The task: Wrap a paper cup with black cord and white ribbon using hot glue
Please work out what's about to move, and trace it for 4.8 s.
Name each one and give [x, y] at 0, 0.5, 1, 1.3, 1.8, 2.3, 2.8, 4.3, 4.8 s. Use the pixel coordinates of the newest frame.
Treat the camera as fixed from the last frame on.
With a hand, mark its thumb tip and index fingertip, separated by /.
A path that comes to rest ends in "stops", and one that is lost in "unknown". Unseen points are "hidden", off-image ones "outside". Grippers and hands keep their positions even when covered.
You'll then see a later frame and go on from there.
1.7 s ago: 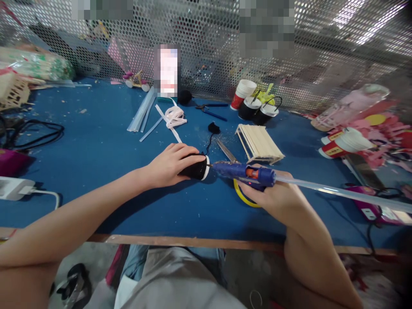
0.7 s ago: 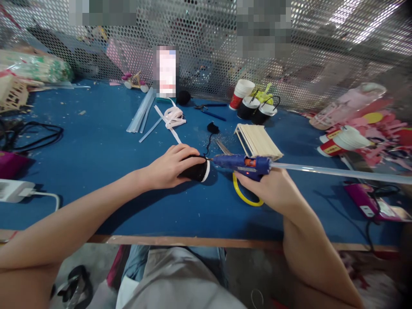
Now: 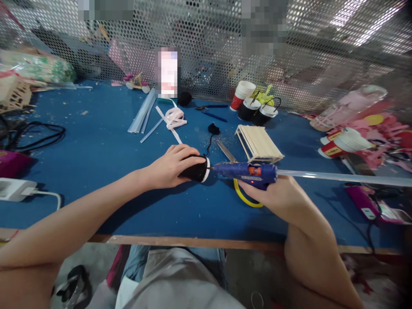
paper cup wrapped in black cord: [196, 170] [196, 170] [196, 170] [196, 169] [196, 169] [195, 169] [193, 167] [199, 182] [201, 180]
blue hot glue gun: [251, 173] [248, 170] [247, 170] [248, 173] [247, 179] [263, 156] [261, 133] [263, 143] [263, 143]
left hand: [193, 176]/[204, 161] [192, 176]/[204, 161] [192, 177]/[204, 162] [193, 176]/[204, 161] [193, 176]/[204, 160] [192, 177]/[203, 160] [191, 178]/[201, 156] [200, 198]/[207, 173] [202, 197]/[211, 171]
right hand: [242, 178]/[245, 186] [243, 176]/[242, 181] [243, 176]/[239, 181] [243, 179]/[239, 181] [244, 183]/[242, 188] [248, 170]/[253, 170] [262, 136]/[269, 148] [222, 146]/[218, 156] [217, 151]/[216, 161]

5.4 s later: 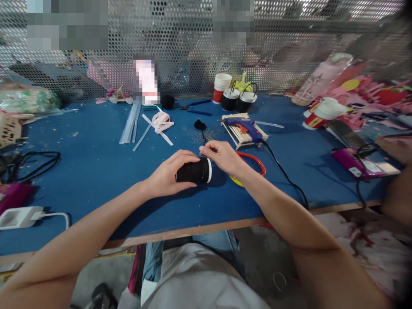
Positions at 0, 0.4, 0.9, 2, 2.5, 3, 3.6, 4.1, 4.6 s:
paper cup wrapped in black cord: [194, 172] [194, 171] [192, 169] [188, 159] [188, 159] [188, 159] [185, 163] [182, 167] [181, 174]
small bundle of black cord: [200, 125] [200, 126] [199, 126] [192, 128] stops
left hand: [197, 185]/[201, 162] [197, 184]/[200, 162] [196, 183]/[198, 158] [193, 171]/[190, 149] [193, 171]/[191, 148] [193, 172]/[190, 146] [192, 179]/[190, 142] [185, 166]/[193, 153] [184, 154]/[184, 160]
right hand: [199, 147]/[203, 157] [199, 149]/[203, 157] [199, 147]/[203, 155] [197, 165]/[196, 163] [199, 166]/[194, 162] [199, 168]/[195, 165] [196, 173]/[198, 174] [195, 180]/[195, 184] [196, 182]/[197, 184]

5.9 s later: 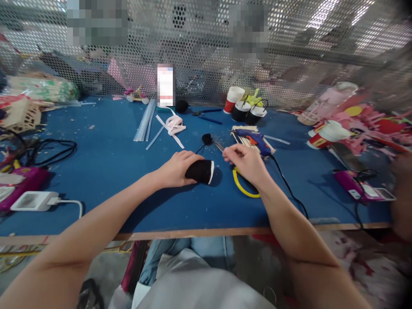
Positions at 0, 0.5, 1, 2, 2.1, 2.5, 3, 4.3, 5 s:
paper cup wrapped in black cord: [200, 172] [202, 169] [203, 167] [197, 164] stops
blue hot glue gun: [256, 139] [256, 140] [253, 133] [247, 158] [245, 160] [244, 163] [242, 165] stops
left hand: [197, 181]/[204, 160] [199, 179]/[206, 159] [200, 176]/[207, 157] [193, 173]/[203, 156] stops
right hand: [226, 149]/[225, 154] [260, 139]/[258, 143] [256, 142]/[260, 135] [237, 167]/[248, 178] [237, 169]/[245, 177] [239, 168]/[237, 175] [241, 169]/[237, 173] [242, 174]/[240, 178] [241, 173]/[239, 175]

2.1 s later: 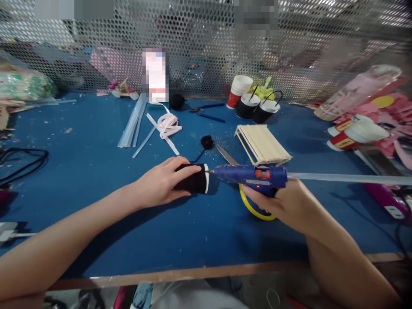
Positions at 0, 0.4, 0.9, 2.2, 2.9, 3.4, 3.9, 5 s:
blue hot glue gun: [257, 176] [256, 182] [254, 185] [254, 191] [255, 188] [255, 182] [256, 185] [259, 188]
right hand: [246, 189]/[257, 200] [249, 191]/[245, 196] [252, 192]/[247, 195] [253, 197]/[251, 203] [252, 195]/[249, 197] [254, 189]/[247, 191] [254, 193]/[249, 194] [257, 196]/[250, 197]

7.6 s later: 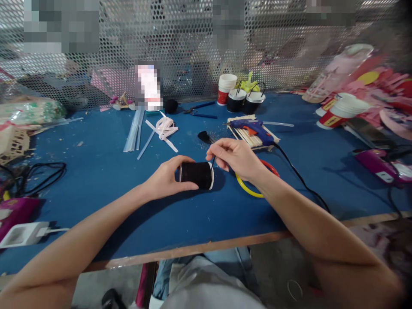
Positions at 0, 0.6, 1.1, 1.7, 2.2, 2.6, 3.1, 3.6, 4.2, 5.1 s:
paper cup wrapped in black cord: [197, 175] [198, 181] [200, 183] [202, 181] [202, 178] [201, 177] [201, 178] [192, 165] [191, 167] [207, 198]
small bundle of black cord: [204, 136] [204, 137] [204, 138] [203, 138] [204, 138] [203, 138] [203, 138] [200, 148] stops
left hand: [197, 186]/[194, 163] [199, 192]/[198, 170] [199, 196]/[200, 169] [200, 198]/[202, 169] [200, 196]/[202, 166] [200, 192]/[200, 164] [199, 196]/[201, 166] [192, 176]/[190, 157] [194, 178]/[191, 153] [207, 211]/[215, 177]
right hand: [209, 146]/[210, 155] [214, 143]/[211, 150] [210, 148]/[208, 154] [207, 153]/[208, 162] [206, 154]/[207, 162] [205, 157]/[205, 161] [203, 158]/[205, 163] [203, 158]/[205, 167] [204, 159]/[204, 164] [200, 148]/[190, 168]

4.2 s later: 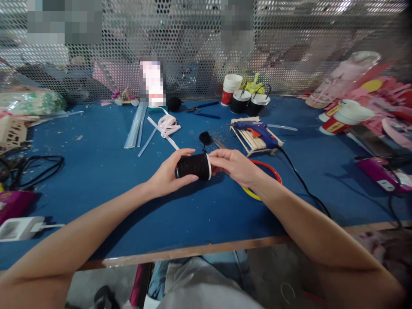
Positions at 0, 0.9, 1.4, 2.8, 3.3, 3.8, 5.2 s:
paper cup wrapped in black cord: [194, 167] [209, 199] [197, 171] [189, 163] [189, 164] [189, 163] [192, 168]
blue hot glue gun: [259, 131] [259, 131] [258, 131] [242, 156] [241, 160] [241, 163] [243, 155]
left hand: [196, 178]/[195, 152] [209, 213]/[218, 178] [197, 183]/[199, 159] [191, 169]/[191, 152] [191, 168]/[191, 151] [192, 169]/[191, 152] [192, 178]/[196, 157]
right hand: [207, 159]/[207, 165] [205, 147]/[192, 168] [262, 122]/[259, 123] [235, 167]/[239, 174] [240, 169]/[231, 174] [236, 171]/[235, 174] [240, 164]/[241, 172]

